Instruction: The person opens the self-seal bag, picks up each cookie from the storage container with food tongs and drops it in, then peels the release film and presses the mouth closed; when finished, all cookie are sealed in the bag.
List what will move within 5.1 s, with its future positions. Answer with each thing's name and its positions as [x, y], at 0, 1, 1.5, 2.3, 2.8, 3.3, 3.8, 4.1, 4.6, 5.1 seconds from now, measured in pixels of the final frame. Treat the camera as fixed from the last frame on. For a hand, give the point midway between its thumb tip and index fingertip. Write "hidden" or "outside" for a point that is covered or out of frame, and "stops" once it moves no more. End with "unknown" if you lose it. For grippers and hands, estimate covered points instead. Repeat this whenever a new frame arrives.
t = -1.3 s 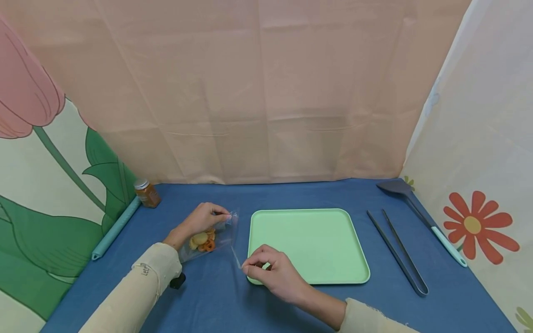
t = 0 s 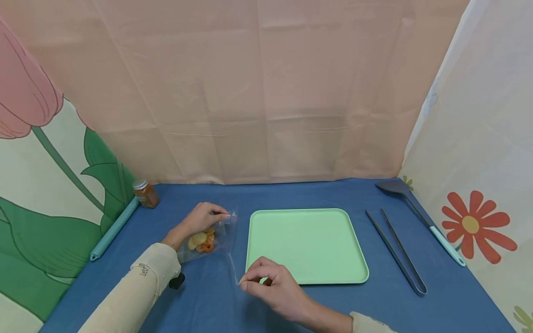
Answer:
thin clear release film strip: [233, 268] [237, 276] [239, 278] [277, 312] [369, 266] [373, 251] [366, 242] stops
right hand: [236, 285] [244, 294] [248, 298] [290, 290] [367, 239] [369, 221] [364, 222] [361, 221] [355, 216] [346, 206]

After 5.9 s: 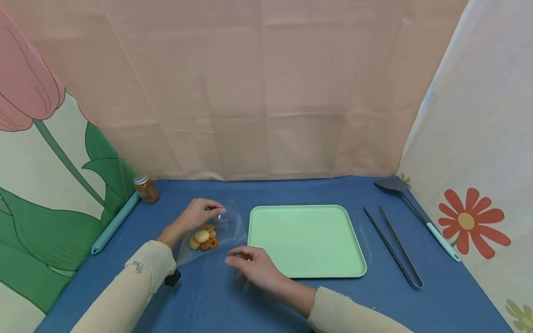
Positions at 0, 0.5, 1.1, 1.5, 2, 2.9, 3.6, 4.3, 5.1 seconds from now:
clear self-seal bag of cookies: [211, 234] [211, 232] [209, 232] [208, 232] [207, 233] [208, 232] [212, 215] [265, 192] [288, 196]
left hand: [221, 211] [216, 208] [216, 210] [215, 210] [214, 211] [212, 208] [194, 192] [228, 177] [255, 182]
right hand: [223, 257] [211, 246] [219, 235] [213, 233] [210, 231] [213, 231] [224, 221] [287, 185] [314, 180]

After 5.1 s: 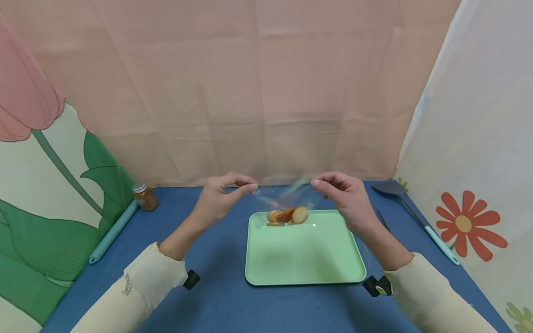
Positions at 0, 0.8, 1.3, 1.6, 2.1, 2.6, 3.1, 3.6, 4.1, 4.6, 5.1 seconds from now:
clear self-seal bag of cookies: [286, 201] [301, 201] [297, 198] [295, 198] [295, 197] [294, 198] [295, 203] [293, 204] [297, 202] [299, 204] [299, 206]
left hand: [253, 188] [266, 184] [266, 177] [265, 175] [265, 169] [263, 171] [261, 173] [257, 176] [264, 177] [270, 177] [273, 181]
right hand: [311, 185] [326, 177] [325, 173] [324, 173] [324, 166] [324, 168] [328, 172] [333, 176] [330, 176] [329, 178] [333, 183]

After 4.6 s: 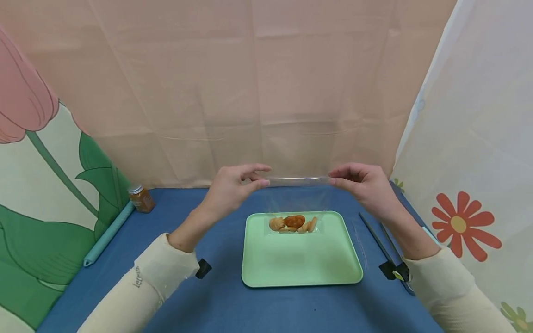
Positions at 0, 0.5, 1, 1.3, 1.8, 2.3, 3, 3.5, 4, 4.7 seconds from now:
clear self-seal bag of cookies: [296, 205] [295, 207] [293, 202] [282, 207] [282, 210] [282, 210] [277, 210] [277, 210] [273, 209] [260, 208]
left hand: [267, 178] [270, 182] [276, 178] [273, 183] [274, 186] [273, 185] [267, 186] [261, 185] [253, 184] [229, 186]
right hand: [326, 179] [329, 184] [330, 180] [302, 181] [278, 188] [279, 189] [298, 198] [307, 200] [309, 199] [292, 187]

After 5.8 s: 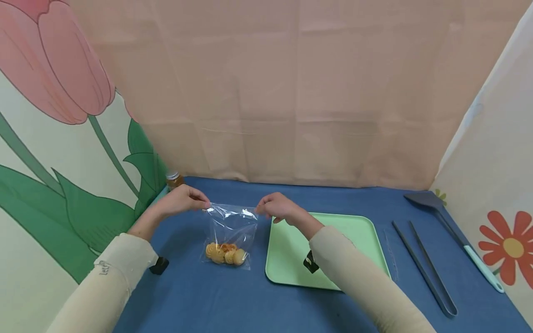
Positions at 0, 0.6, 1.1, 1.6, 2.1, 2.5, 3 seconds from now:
left hand: [206, 206] [213, 201] [213, 199] [205, 227] [211, 234] stops
right hand: [252, 213] [252, 205] [254, 205] [252, 229] [250, 235] stops

